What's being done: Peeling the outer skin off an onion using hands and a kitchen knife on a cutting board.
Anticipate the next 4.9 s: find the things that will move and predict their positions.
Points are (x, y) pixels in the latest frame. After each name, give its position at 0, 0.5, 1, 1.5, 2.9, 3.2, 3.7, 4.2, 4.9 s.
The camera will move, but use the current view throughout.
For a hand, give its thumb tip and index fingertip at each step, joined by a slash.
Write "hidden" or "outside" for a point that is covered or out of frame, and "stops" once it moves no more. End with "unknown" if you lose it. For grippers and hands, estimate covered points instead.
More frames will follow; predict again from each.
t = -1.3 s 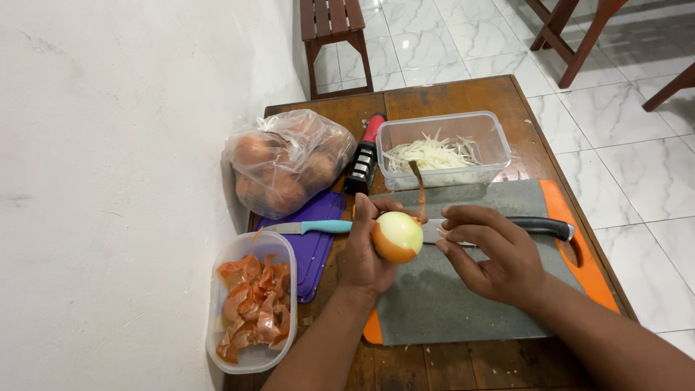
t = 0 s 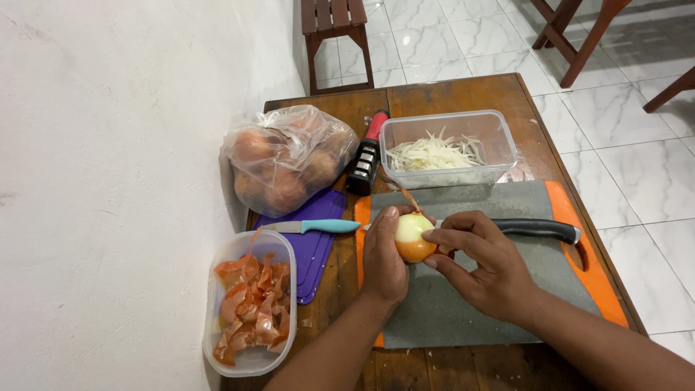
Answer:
partly peeled yellow onion: (414, 237) (415, 237) (417, 235) (424, 237) (421, 235) (397, 222) (378, 217) (415, 229) (412, 223)
left hand: (390, 211)/(418, 217) (391, 209)/(420, 215) (395, 206)/(416, 210) (403, 208)/(424, 215) (410, 207)/(423, 209) (377, 201)/(393, 193) (348, 196)/(377, 191) (395, 210)/(405, 197) (407, 208)/(410, 192)
right hand: (432, 260)/(427, 237) (431, 260)/(440, 254) (440, 238)/(431, 229) (443, 243)/(443, 239) (448, 245)/(438, 236) (452, 234)/(444, 234) (455, 248)/(457, 256) (433, 258)/(447, 238) (454, 239)/(452, 231)

